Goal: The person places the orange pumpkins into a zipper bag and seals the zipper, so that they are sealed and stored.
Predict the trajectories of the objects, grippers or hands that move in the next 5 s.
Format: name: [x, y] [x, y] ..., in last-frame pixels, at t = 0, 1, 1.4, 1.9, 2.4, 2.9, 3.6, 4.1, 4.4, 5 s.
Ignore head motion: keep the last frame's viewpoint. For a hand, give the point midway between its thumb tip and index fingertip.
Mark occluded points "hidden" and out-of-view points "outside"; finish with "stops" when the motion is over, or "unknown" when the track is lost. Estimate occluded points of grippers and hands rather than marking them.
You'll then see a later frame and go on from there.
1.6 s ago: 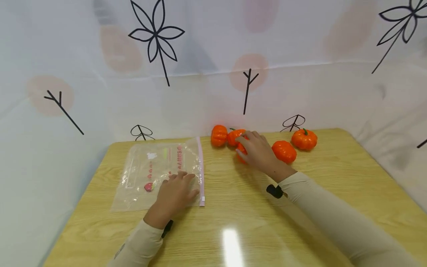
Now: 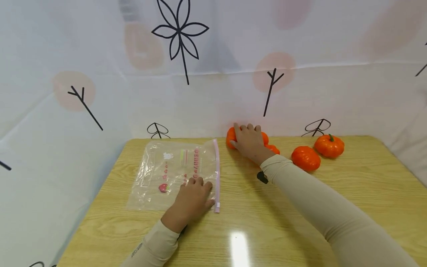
clear zipper bag with pink strip: [178, 174] [178, 174] [177, 175] [178, 174] [179, 172] [180, 171] [184, 170] stops
small orange pumpkin: [234, 138] [226, 145] [227, 153] [232, 166] [236, 169] [241, 175] [247, 187] stops
right hand: [239, 133] [231, 146] [232, 155] [239, 171] [243, 178] [248, 183] [253, 193] [256, 189] [253, 186] [252, 190]

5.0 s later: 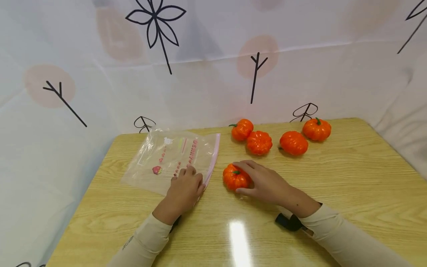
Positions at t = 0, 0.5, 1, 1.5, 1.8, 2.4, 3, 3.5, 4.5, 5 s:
clear zipper bag with pink strip: [173, 162] [178, 162] [182, 164] [184, 164] [186, 165] [185, 165] [187, 166] [187, 171] [191, 178] [193, 180]
left hand: [208, 187] [208, 190] [211, 191] [214, 188] [214, 186] [213, 182] [216, 182] [222, 190] [229, 197] [234, 200]

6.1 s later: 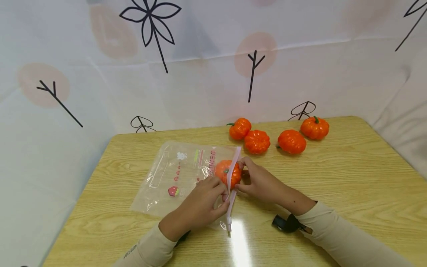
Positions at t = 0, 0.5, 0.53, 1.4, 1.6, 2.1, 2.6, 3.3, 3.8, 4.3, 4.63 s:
small orange pumpkin: [228, 174] [226, 174] [226, 174] [223, 175] [222, 175] [220, 176] [217, 174] [214, 173] [215, 173] [209, 171] [207, 169]
right hand: [243, 180] [242, 181] [242, 180] [239, 178] [239, 178] [238, 179] [238, 178] [238, 177] [237, 184] [236, 187] [236, 190]

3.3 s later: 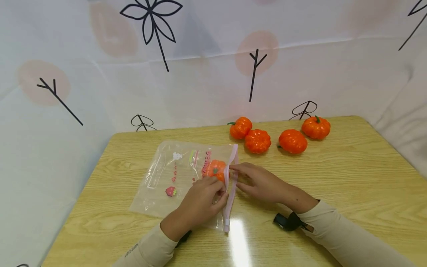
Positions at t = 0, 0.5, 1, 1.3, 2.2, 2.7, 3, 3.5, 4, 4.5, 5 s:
right hand: [238, 177] [237, 184] [237, 187] [237, 189] [244, 171] [253, 148] [249, 136] [243, 130] [240, 129] stops

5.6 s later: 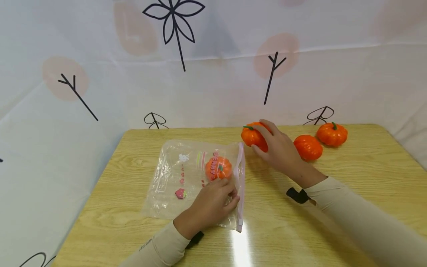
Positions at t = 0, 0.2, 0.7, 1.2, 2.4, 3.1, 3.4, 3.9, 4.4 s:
small orange pumpkin: [254, 134] [255, 139] [257, 152] [258, 159] [250, 175] [249, 176] [247, 176] [246, 178] [246, 179]
right hand: [260, 136] [262, 141] [265, 154] [266, 163] [259, 178] [256, 182] [256, 178] [257, 182] [263, 191]

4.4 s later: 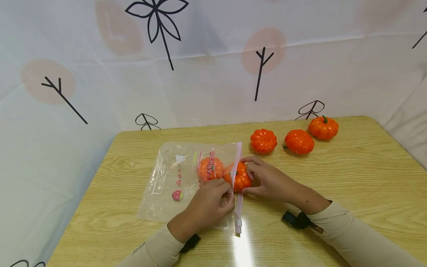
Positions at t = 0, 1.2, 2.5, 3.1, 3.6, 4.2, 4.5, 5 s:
small orange pumpkin: [238, 177] [237, 176] [232, 175] [229, 173] [225, 168] [221, 165] stops
right hand: [256, 187] [254, 187] [248, 187] [244, 181] [244, 180] [244, 185] [244, 186] [245, 188]

